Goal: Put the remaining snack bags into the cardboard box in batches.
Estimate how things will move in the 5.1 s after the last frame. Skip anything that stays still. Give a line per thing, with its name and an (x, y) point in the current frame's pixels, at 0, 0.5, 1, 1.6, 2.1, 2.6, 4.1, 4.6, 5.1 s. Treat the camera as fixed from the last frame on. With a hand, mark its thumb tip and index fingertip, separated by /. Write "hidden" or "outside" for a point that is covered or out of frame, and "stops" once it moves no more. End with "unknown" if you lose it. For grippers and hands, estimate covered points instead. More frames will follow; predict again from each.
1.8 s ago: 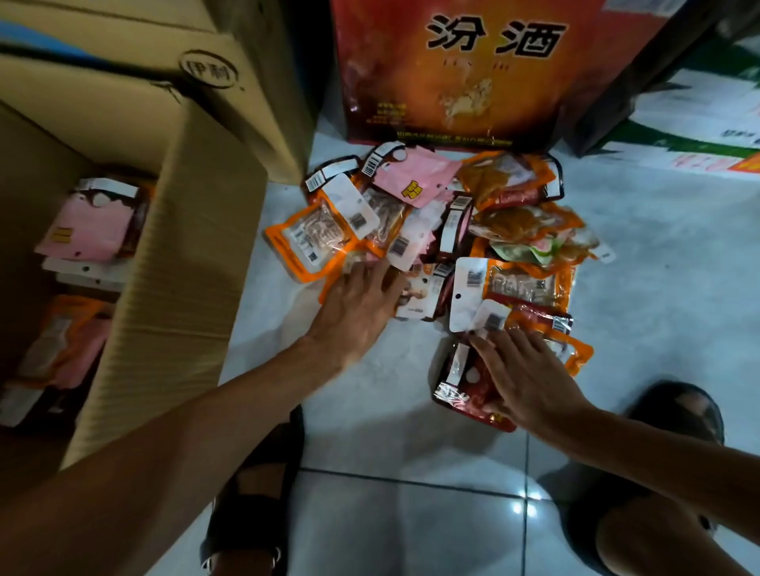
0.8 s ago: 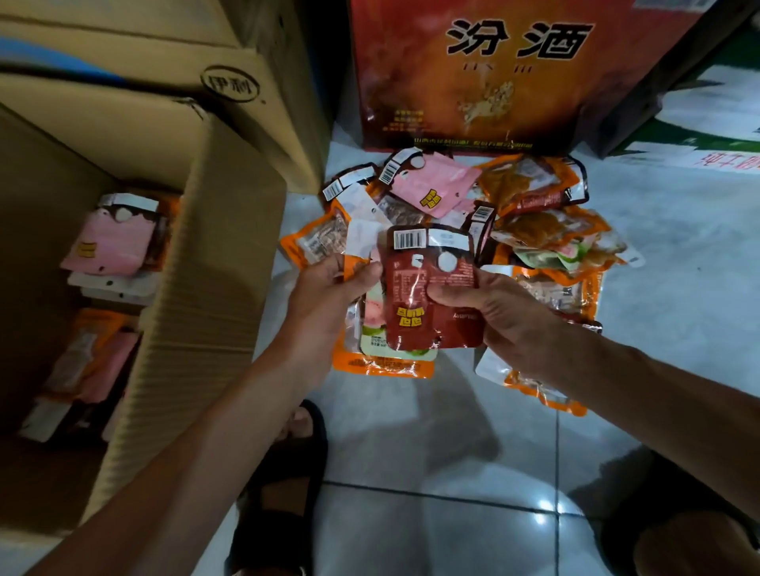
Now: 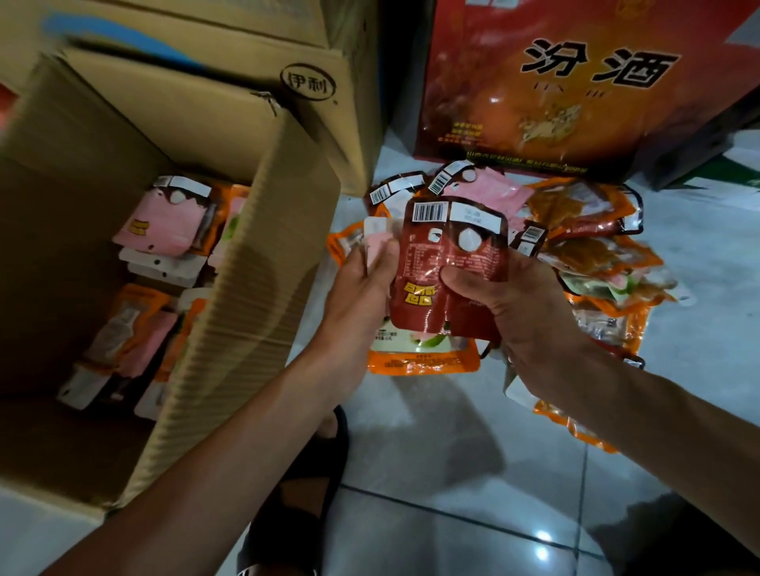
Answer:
dark red snack bag: (451, 268) (299, 134) (214, 195) hidden hidden hidden hidden (229, 202) (229, 202)
guava snack bag bunched with an orange bag: (404, 323) (269, 213) (98, 252) (169, 262) (208, 196) (158, 204) stops
orange-edged clear snack bag: (564, 416) (564, 416) (564, 416) (564, 416) (564, 416) (564, 416) (585, 322) (460, 322) (387, 298)
pink and brown snack bag: (469, 317) (469, 317) (469, 317) (469, 317) (469, 317) (469, 317) (469, 291) hidden hidden
dark red snack bag: hidden hidden hidden hidden hidden hidden (475, 361) (457, 357) (441, 353)
left hand: (392, 236)/(403, 237) (201, 119)/(226, 115) outside (39, 227)/(66, 224) (20, 254)/outside (54, 228)/outside (463, 276)/(465, 264) (471, 303)/(448, 273) (389, 273)/(372, 248)
right hand: (442, 270)/(450, 244) (293, 136)/(284, 114) (205, 194)/(178, 185) (48, 259)/(71, 241) (131, 208)/(151, 204) (120, 192)/(78, 179) (596, 317)/(583, 303) (466, 316)/(469, 303) (441, 379)/(450, 308)

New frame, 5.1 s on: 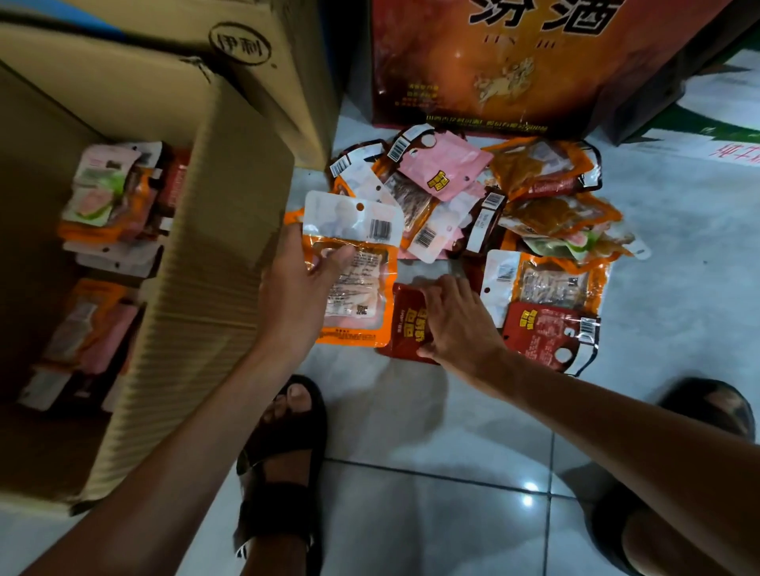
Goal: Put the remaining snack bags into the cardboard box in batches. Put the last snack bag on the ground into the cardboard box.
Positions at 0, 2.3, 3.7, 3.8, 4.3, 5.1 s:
orange-edged clear snack bag: (348, 271) outside (68, 347) stops
dark red snack bag: (412, 323) (129, 359) stops
dark red snack bag: (550, 337) (550, 337) (526, 353) (532, 350) (523, 353) (458, 300)
orange-edged clear snack bag: (356, 188) (356, 188) (356, 188) (338, 212) (323, 215) (429, 359)
left hand: (348, 245)/(330, 222) (7, 285)/outside (375, 254)/(353, 190) (369, 252)/(350, 184) (340, 216)/(348, 164) (427, 271)/(452, 289)
right hand: (414, 349)/(418, 278) (72, 299)/(101, 305) (534, 362)/(514, 317) (551, 375)/(540, 318) (545, 385)/(541, 314) (484, 281)/(476, 263)

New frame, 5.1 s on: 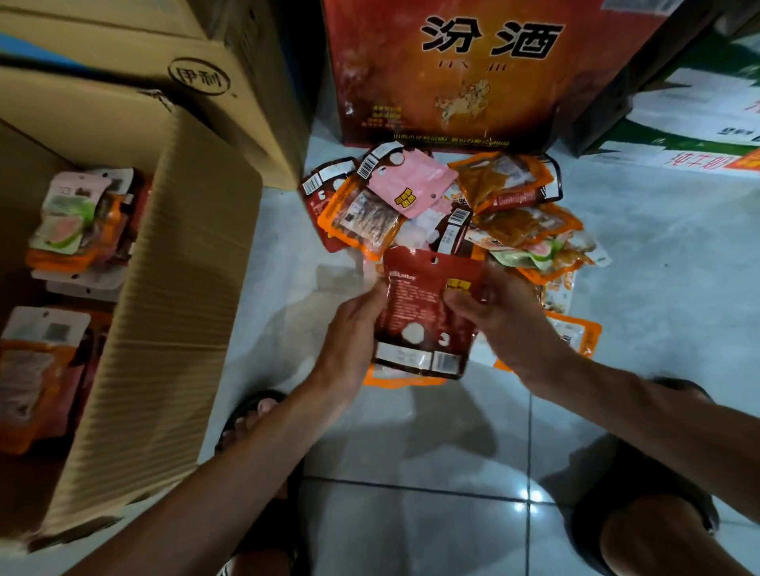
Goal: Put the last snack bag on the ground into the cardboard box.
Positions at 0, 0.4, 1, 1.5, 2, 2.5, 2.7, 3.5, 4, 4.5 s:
dark red snack bag: (426, 312) (411, 338) (406, 332) (221, 240) outside outside outside (93, 222) stops
orange-edged clear snack bag: (394, 373) (409, 396) (411, 389) (126, 158) outside outside outside (48, 255) stops
orange-edged clear snack bag: (558, 340) (533, 336) (506, 339) (284, 195) outside (123, 261) (131, 228) stops
left hand: (391, 286)/(417, 302) (418, 324)/(388, 288) (399, 307)/(403, 302) (249, 256)/(171, 192) outside outside outside (8, 191)/outside (272, 166)/(276, 124) (394, 223)/(419, 160)
right hand: (446, 294)/(439, 277) (494, 335)/(510, 296) (500, 328)/(506, 298) (310, 182)/(277, 165) outside (129, 239)/(101, 233) (57, 151)/(43, 150) (205, 182)/(177, 179) (431, 243)/(419, 232) (499, 272)/(494, 226)

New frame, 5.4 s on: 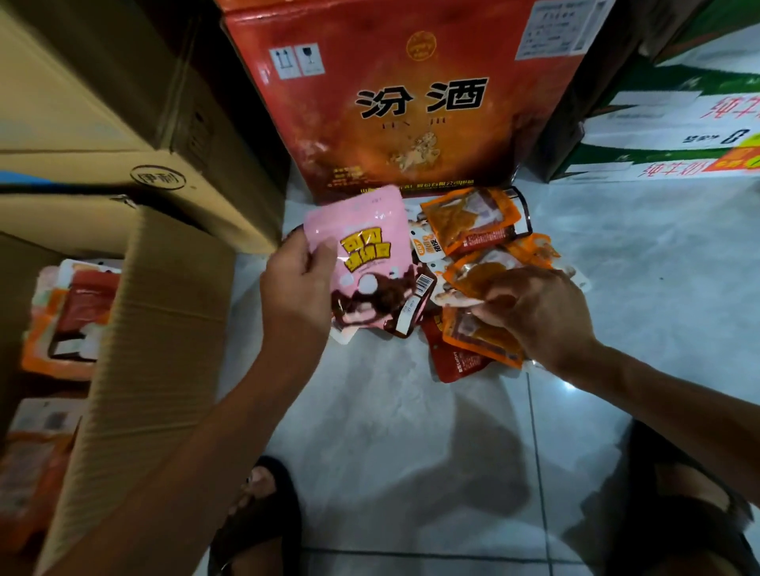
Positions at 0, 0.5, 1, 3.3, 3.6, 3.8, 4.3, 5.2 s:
pink and brown snack bag: (362, 255) (322, 314) hidden hidden (71, 486) stops
orange-edged clear snack bag: (493, 279) (392, 304) (328, 367) outside outside outside outside outside
orange-edged clear snack bag: (364, 282) (364, 282) (364, 282) (364, 282) (364, 282) (364, 282) (364, 282) (326, 288)
left hand: (325, 240)/(340, 234) (308, 290)/(332, 288) (336, 356)/(306, 326) outside outside outside outside (340, 321)/(338, 290)
right hand: (477, 301)/(488, 304) (394, 226)/(398, 246) (338, 296)/(342, 316) unknown

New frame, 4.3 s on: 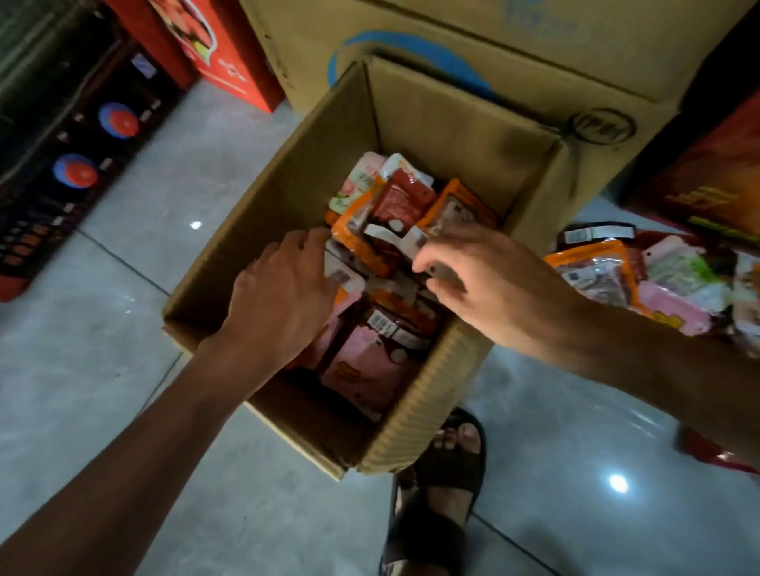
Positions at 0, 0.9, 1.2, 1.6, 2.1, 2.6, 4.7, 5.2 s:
orange-edged clear snack bag: (336, 285) (317, 277) stops
orange-edged clear snack bag: (597, 279) (605, 298) (598, 321) (570, 353) (644, 395) (727, 487) (341, 269) (368, 220)
pink and brown snack bag: (673, 309) (673, 309) (673, 309) (650, 335) (705, 363) (734, 406) (331, 201) (394, 159)
pink and green guava snack bag: outside outside outside outside outside outside (453, 244) (464, 231)
left hand: (339, 277)/(326, 238) (640, 345)/(629, 309) (621, 304)/(596, 299) (576, 330)/(537, 276) (644, 339)/(678, 350) outside/(740, 360) (333, 201)/(320, 169) (388, 166)/(386, 115)
right hand: (428, 274)/(415, 262) (626, 318)/(621, 312) (631, 333)/(629, 333) (659, 351)/(683, 289) (733, 364)/(731, 366) outside (449, 207)/(442, 206) (536, 159)/(482, 153)

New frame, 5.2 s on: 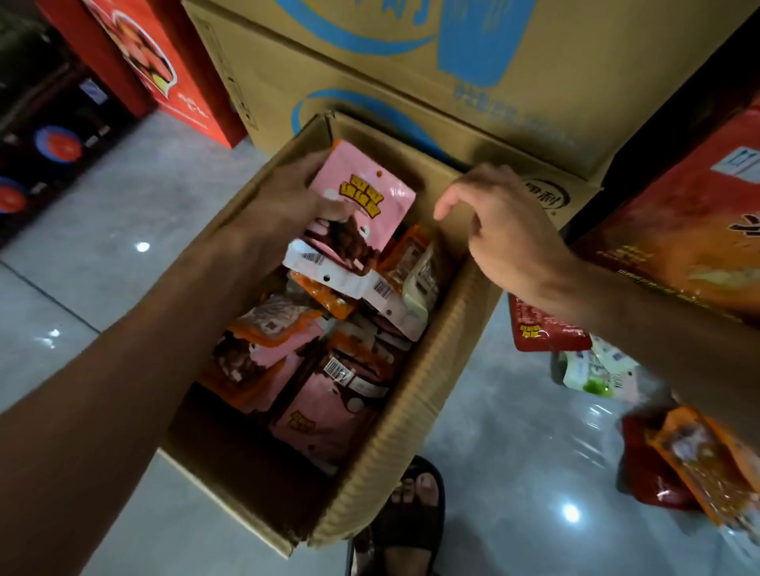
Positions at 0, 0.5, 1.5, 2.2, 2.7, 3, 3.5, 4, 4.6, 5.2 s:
orange-edged clear snack bag: (329, 268) (357, 294) stops
pink and brown snack bag: (356, 208) (366, 233) (345, 231) stops
orange-edged clear snack bag: hidden hidden outside outside (696, 456) (661, 458) (639, 456) (638, 442) (510, 269) (219, 293)
orange-edged clear snack bag: (710, 466) (710, 466) (709, 453) (682, 459) hidden hidden hidden hidden hidden hidden
dark red snack bag: hidden hidden hidden outside outside outside outside outside outside (250, 447)
left hand: (350, 215)/(349, 167) (385, 224)/(371, 179) (660, 473)/(645, 448) (722, 447)/(681, 420) (646, 385)/(659, 406) (668, 431)/(648, 414) (642, 442)/(607, 401) (617, 407)/(599, 376) (481, 237)/(454, 208) (231, 264)/(207, 245)
right hand: (488, 219)/(439, 210) (560, 256)/(527, 241) (751, 500)/(739, 455) outside (689, 457)/(672, 448) (664, 450)/(666, 440) (697, 524)/(710, 429) (754, 448)/(748, 432) (593, 259)/(578, 244) (319, 379)/(301, 382)

